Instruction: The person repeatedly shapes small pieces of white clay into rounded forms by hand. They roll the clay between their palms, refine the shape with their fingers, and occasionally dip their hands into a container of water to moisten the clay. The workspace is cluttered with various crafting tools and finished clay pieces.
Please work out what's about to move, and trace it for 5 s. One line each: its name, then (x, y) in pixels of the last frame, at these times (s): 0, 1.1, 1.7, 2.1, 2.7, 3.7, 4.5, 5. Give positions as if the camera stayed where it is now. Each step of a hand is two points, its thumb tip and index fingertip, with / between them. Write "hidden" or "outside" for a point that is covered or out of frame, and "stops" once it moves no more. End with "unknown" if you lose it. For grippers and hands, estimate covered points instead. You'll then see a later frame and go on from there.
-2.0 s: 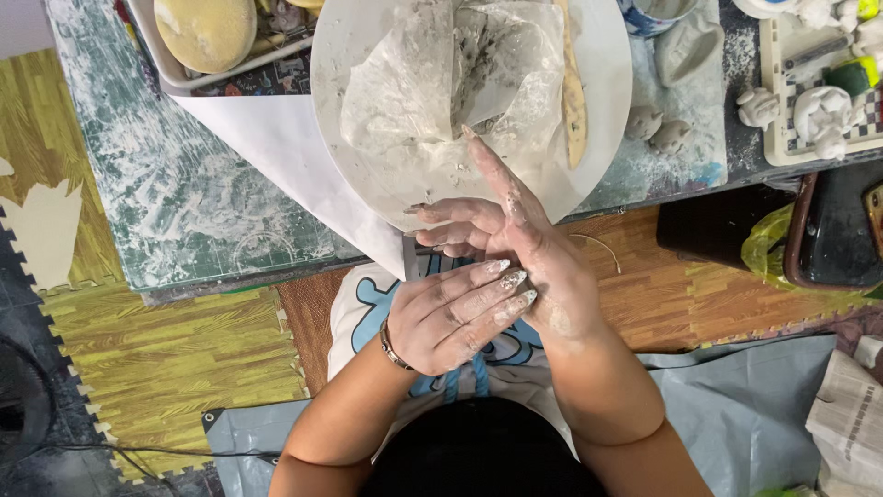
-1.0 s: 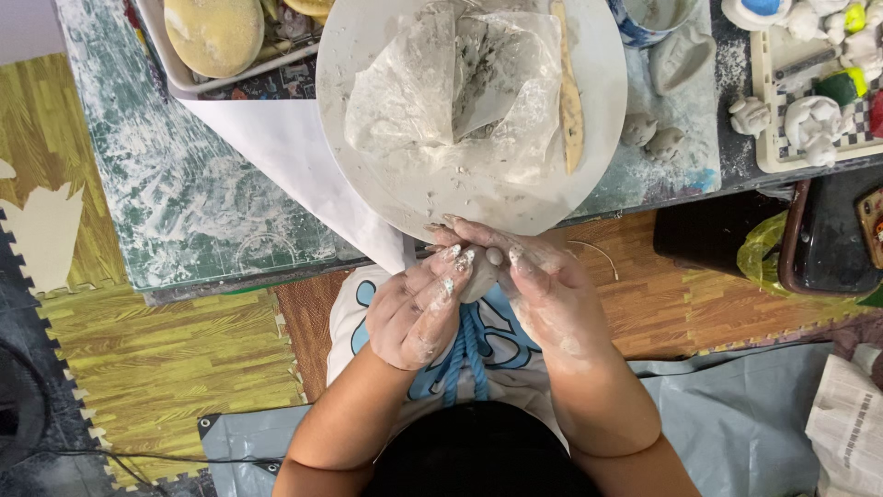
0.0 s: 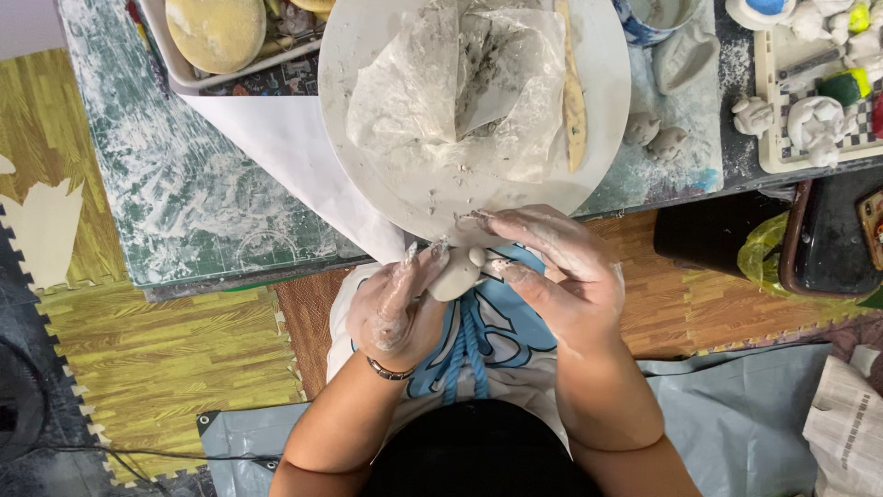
oval lump of white clay: (455, 275) (457, 280) (457, 264) (473, 275) (476, 284) (472, 280) (463, 274) (459, 274)
left hand: (441, 275)/(412, 251) (465, 286)/(436, 244) (454, 292)/(440, 231) (438, 273)/(482, 253) (443, 289)/(490, 260) (424, 248)/(488, 285) (417, 246)/(482, 270) (414, 250)/(477, 270)
right hand: (504, 272)/(499, 222) (472, 322)/(473, 240) (543, 292)/(555, 241) (500, 295)/(480, 249) (495, 279)/(482, 261) (501, 297)/(501, 250) (478, 291)/(470, 243) (469, 286)/(457, 238)

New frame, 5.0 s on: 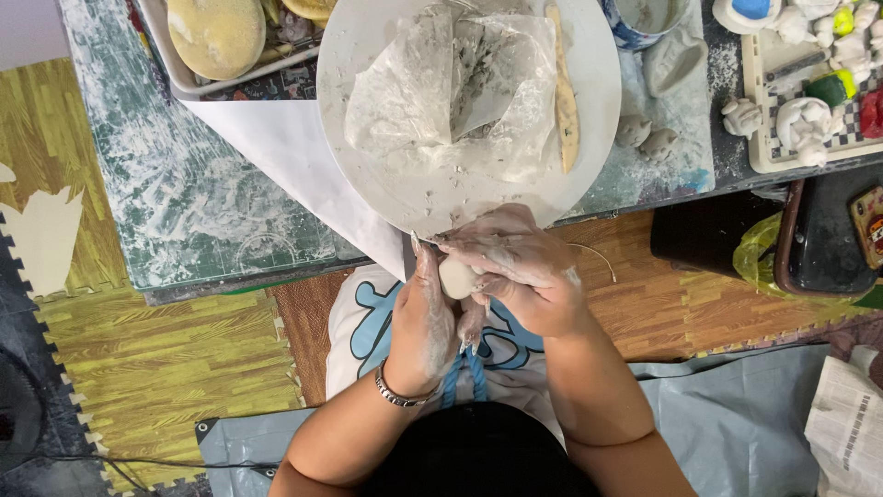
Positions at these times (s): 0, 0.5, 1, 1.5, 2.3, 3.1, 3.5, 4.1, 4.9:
oval lump of white clay: (458, 276) (461, 285) (452, 285) (448, 257) (440, 207) stops
left hand: (413, 253)/(476, 272) (417, 262)/(485, 283) (412, 259)/(472, 290) (478, 261)/(447, 213) (454, 129)/(425, 37) (458, 136)/(424, 40) (457, 126)/(431, 47) (452, 127)/(433, 57) (464, 158)/(457, 98)
right hand: (468, 287)/(455, 240) (524, 289)/(468, 274) (483, 279)/(469, 258) (583, 200)/(589, 165) (491, 87)/(503, 53) (503, 106)/(510, 90) (491, 135)/(509, 79) (493, 114)/(494, 99) (503, 122)/(510, 105)

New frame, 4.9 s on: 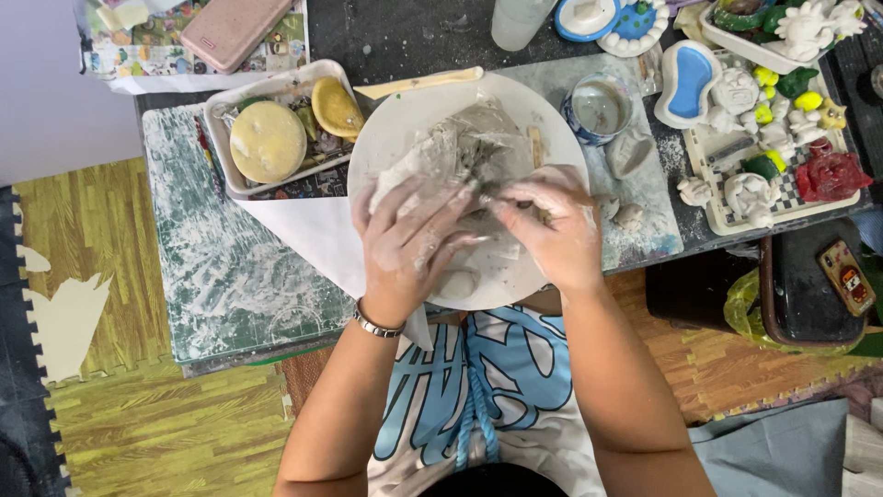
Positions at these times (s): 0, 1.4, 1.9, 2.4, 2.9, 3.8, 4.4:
small pinch of clay: (486, 200) hidden (457, 236) (454, 237) (456, 247) (463, 241) (474, 254)
left hand: (470, 240)/(463, 197) (388, 212)/(392, 201) (435, 238)/(462, 223) (440, 228)/(455, 235) (461, 249)/(469, 258) (458, 242)/(474, 239) (473, 258)/(480, 255)
right hand: (499, 209)/(503, 197) (489, 208)/(496, 192) (473, 246)/(480, 229) (475, 266)/(468, 239) (462, 273)/(462, 234) (468, 251)/(471, 223) (473, 272)/(479, 207)

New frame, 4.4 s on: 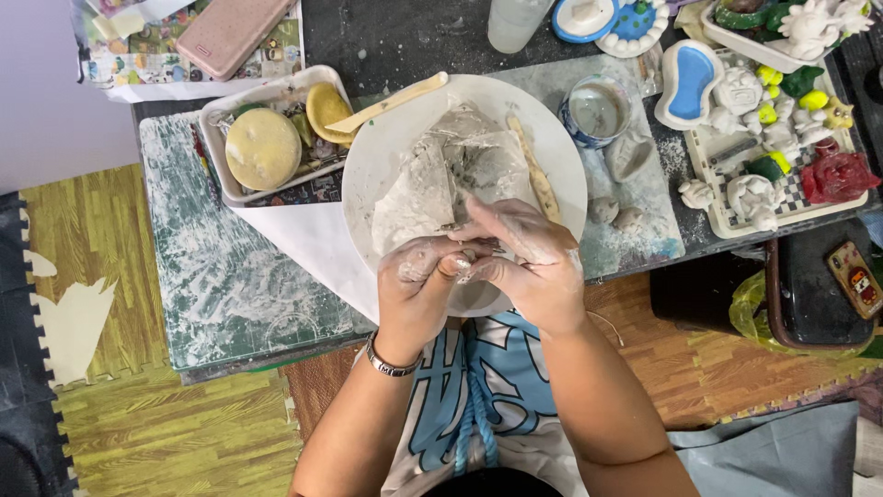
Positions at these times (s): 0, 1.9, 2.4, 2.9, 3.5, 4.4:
left hand: (465, 257)/(474, 253) (444, 230)/(409, 179) (446, 222)/(414, 172) (432, 224)/(419, 182) (410, 277)/(431, 212) (444, 332)/(477, 220)

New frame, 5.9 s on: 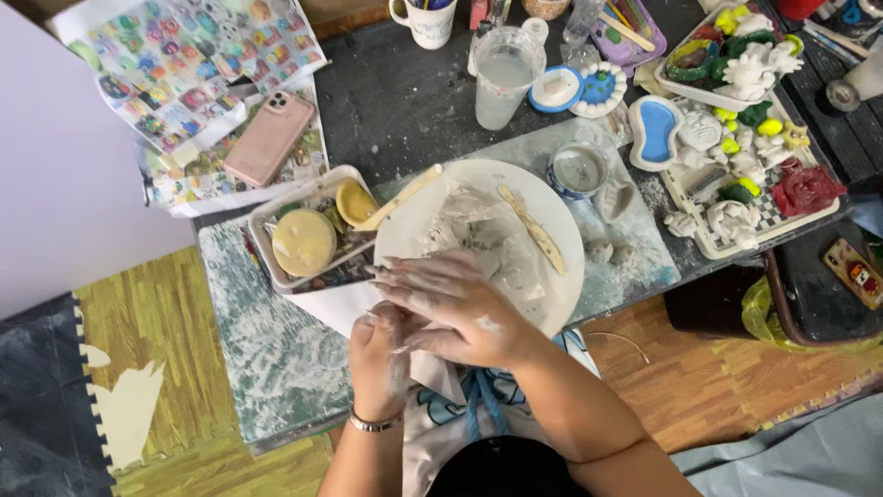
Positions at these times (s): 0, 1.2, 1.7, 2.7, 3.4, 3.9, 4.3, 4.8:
small pinch of clay: hidden (501, 299) (497, 316) (490, 337) hidden hidden hidden hidden
left hand: (381, 312)/(412, 305) (489, 299)/(515, 299) (503, 312)/(507, 319) (492, 342)/(494, 338) (438, 354)/(463, 313) (533, 390)/(495, 271) (437, 411)/(440, 259) (428, 390)/(471, 261)
right hand: (407, 347)/(384, 291) (509, 308)/(508, 293) (510, 332)/(507, 303) (497, 351)/(492, 329) (520, 326)/(519, 324) (565, 385)/(521, 277) (509, 456)/(509, 330) (492, 434)/(526, 383)

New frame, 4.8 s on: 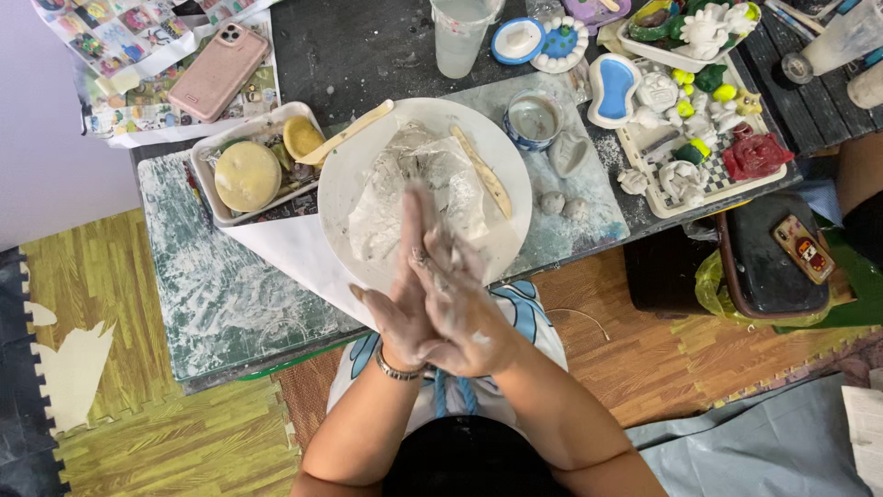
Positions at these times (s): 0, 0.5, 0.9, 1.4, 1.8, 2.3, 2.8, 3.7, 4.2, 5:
small pinch of clay: hidden hidden hidden hidden hidden (479, 301) (441, 302) (448, 295) (457, 294) (437, 283)
left hand: (349, 302)/(410, 192) (395, 328)/(455, 232) (399, 324)/(453, 221) (397, 324)/(452, 223) (404, 331)/(436, 213) (479, 310)/(487, 283) (436, 307)/(443, 318) (443, 305)/(465, 314) (448, 303)/(458, 296) (423, 276)/(460, 280)
right hand: (415, 357)/(439, 292) (455, 278)/(482, 198) (477, 284)/(495, 185) (449, 304)/(470, 204) (471, 319)/(495, 210) (565, 223)/(521, 178) (445, 329)/(433, 280) (446, 299)/(457, 287) (448, 330)/(446, 264) (453, 296)/(454, 272)

